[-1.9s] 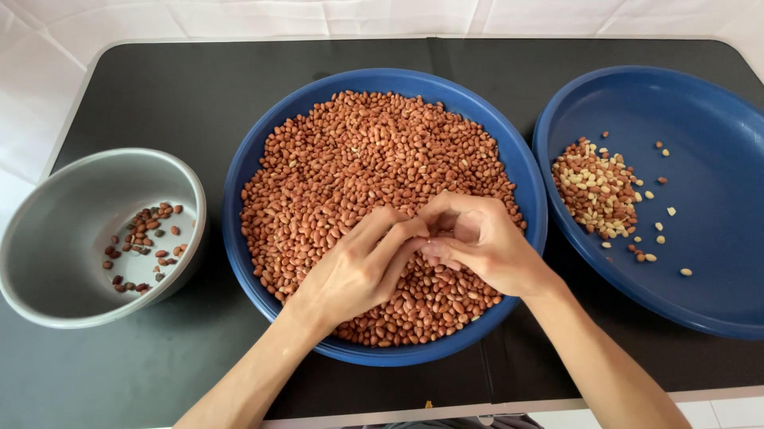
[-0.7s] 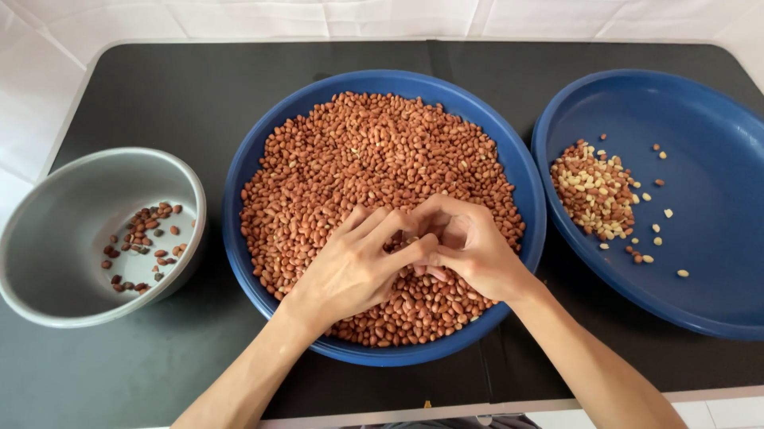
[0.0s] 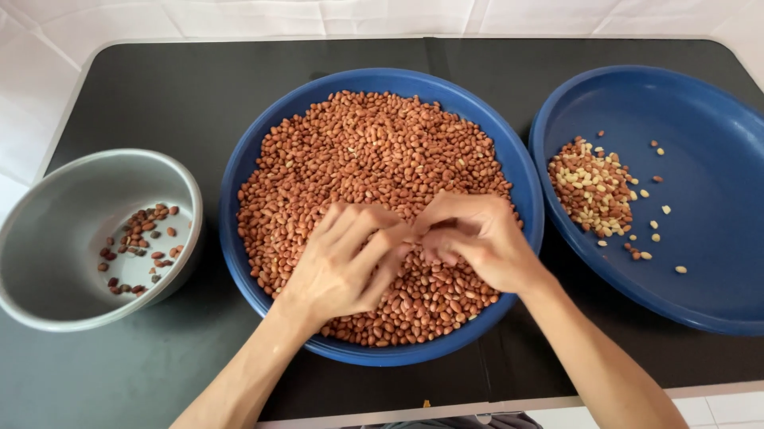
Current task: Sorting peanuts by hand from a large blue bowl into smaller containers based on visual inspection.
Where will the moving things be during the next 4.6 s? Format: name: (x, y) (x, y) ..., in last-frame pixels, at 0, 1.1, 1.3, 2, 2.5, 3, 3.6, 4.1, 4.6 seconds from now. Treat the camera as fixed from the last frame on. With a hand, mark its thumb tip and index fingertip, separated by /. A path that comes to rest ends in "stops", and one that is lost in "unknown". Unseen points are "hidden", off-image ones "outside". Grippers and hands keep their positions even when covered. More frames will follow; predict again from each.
left hand: (402, 253)/(414, 241) (389, 234)/(403, 223) (380, 223)/(387, 213) (343, 199)/(350, 198) (363, 209)/(382, 212) (398, 252)/(409, 256) (401, 259)/(401, 257) (405, 283)/(416, 277) (401, 251)/(411, 252)
right hand: (420, 237)/(409, 232) (513, 184)/(504, 169) (464, 282)/(437, 212) (440, 260)/(398, 246) (441, 204)/(430, 220) (444, 198)/(423, 209) (433, 208)/(413, 202) (428, 217)/(417, 198) (436, 208)/(421, 196)

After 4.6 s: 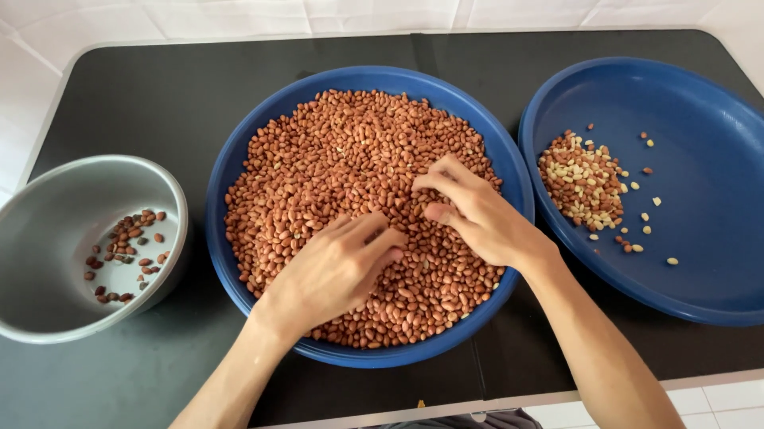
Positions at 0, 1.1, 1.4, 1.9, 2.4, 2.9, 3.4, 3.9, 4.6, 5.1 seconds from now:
reddish-brown peanut: hidden hidden hidden (449, 227) (408, 237) (377, 218) (206, 187) (133, 216) hidden hidden
left hand: (390, 251)/(400, 252) (352, 208)/(354, 207) (347, 206)/(358, 208) (363, 224)/(381, 226) (399, 246)/(411, 231) (366, 226)/(381, 218) (197, 194)/(201, 192) (120, 225)/(132, 219) (311, 180)/(282, 155) (287, 165)/(302, 165)
right hand: (424, 206)/(409, 194) (448, 212)/(453, 203) (469, 238)/(466, 249) (450, 224)/(451, 235) (407, 223)/(405, 236) (455, 239)/(443, 247) (454, 248)/(445, 253) (443, 237)/(442, 240) (418, 117)/(410, 110) (337, 159)/(350, 142)

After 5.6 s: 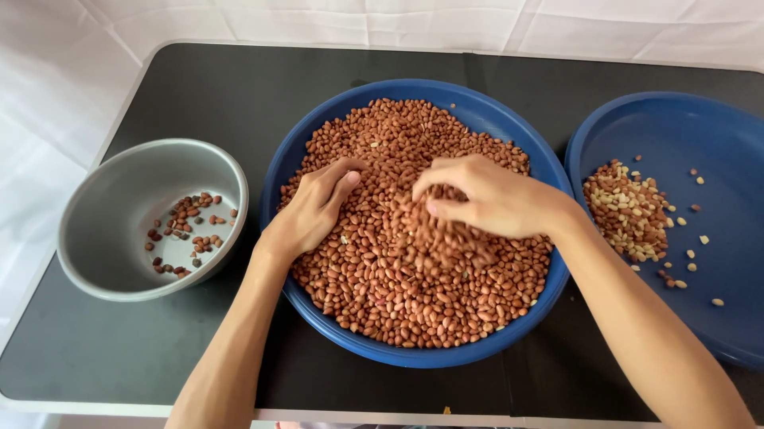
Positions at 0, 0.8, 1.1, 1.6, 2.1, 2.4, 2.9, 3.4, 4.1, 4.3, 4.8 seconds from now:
left hand: (348, 163)/(371, 166) (333, 173)/(337, 168) (334, 171)/(328, 173) (337, 174)/(331, 175) (340, 173)/(333, 172) (351, 174)/(360, 172) (359, 182)/(372, 190) (364, 185)/(379, 186) (387, 212)/(411, 208) (396, 210)/(418, 210) (467, 279)/(477, 263)
right hand: (430, 208)/(412, 201) (363, 116)/(362, 116) (349, 153)/(350, 156) (379, 185)/(382, 188) (445, 202)/(416, 207) (481, 200)/(448, 211) (493, 200)/(475, 212) (496, 232)/(488, 235) (489, 244)/(487, 245) (495, 238)/(486, 240) (509, 207)/(498, 217)

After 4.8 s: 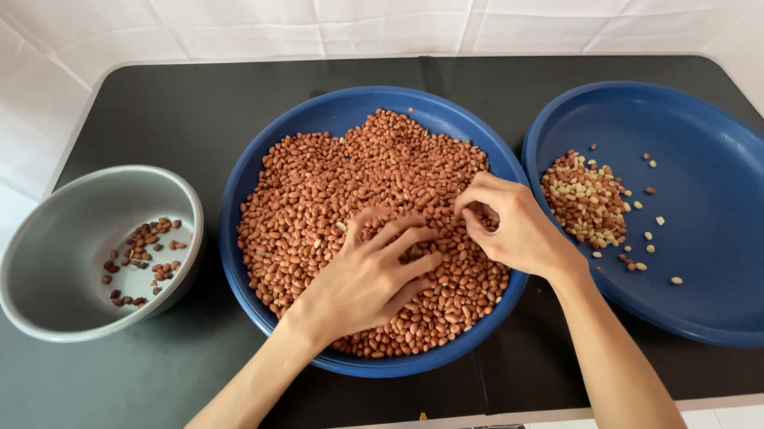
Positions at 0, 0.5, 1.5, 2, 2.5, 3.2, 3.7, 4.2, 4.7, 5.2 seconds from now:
reddish-brown peanut: hidden hidden (453, 233) (434, 245) hidden hidden hidden hidden hidden hidden
left hand: (427, 283)/(436, 266) (377, 225)/(387, 220) (419, 256)/(433, 251) (427, 257)/(439, 244) (127, 210)/(145, 206) (312, 205)/(312, 183) (324, 201)/(338, 195) (360, 225)/(363, 198) (358, 217)/(359, 212) (321, 205)/(339, 195)
right hand: (466, 206)/(456, 218) (466, 208)/(459, 218) (451, 231)/(450, 209) (430, 246)/(428, 214) (424, 242)/(418, 237) (363, 323)/(335, 301) (403, 282)/(382, 258) (417, 223)/(410, 223) (419, 218)/(435, 231) (420, 209)/(424, 222)

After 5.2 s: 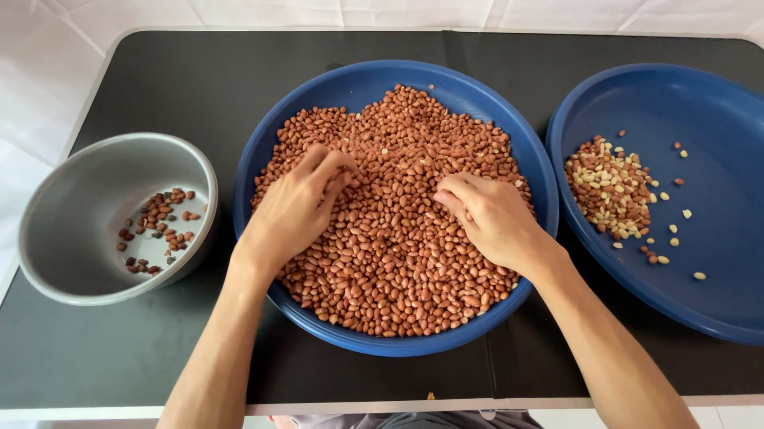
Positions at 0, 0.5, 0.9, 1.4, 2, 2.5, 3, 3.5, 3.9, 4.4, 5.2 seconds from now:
reddish-brown peanut: hidden hidden hidden hidden hidden hidden (457, 202) (425, 228) (427, 220) (441, 213) hidden
left hand: (338, 180)/(357, 171) (389, 210)/(402, 199) (409, 230)/(416, 221) (414, 228)/(409, 224) (385, 203)/(393, 205) (377, 198)/(381, 199) (378, 200)/(382, 200) (415, 227)/(423, 228) (416, 225)/(417, 233) (364, 201)/(378, 203) (361, 226)/(373, 220)
right hand: (438, 190)/(442, 204) (436, 205)/(432, 206) (450, 196)/(438, 195) (467, 203)/(433, 185) (456, 207)/(437, 217) (444, 218)/(440, 225) (459, 203)/(456, 205) (419, 237)/(424, 219) (426, 225)/(421, 214) (437, 219)/(441, 206) (500, 196)/(477, 192)

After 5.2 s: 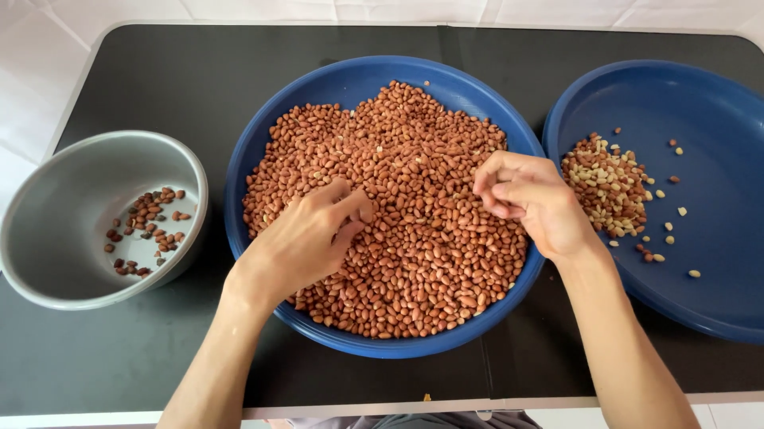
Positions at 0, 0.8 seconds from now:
left hand: (355, 226)/(368, 220) (348, 198)/(365, 200)
right hand: (496, 195)/(473, 191) (485, 213)/(478, 219)

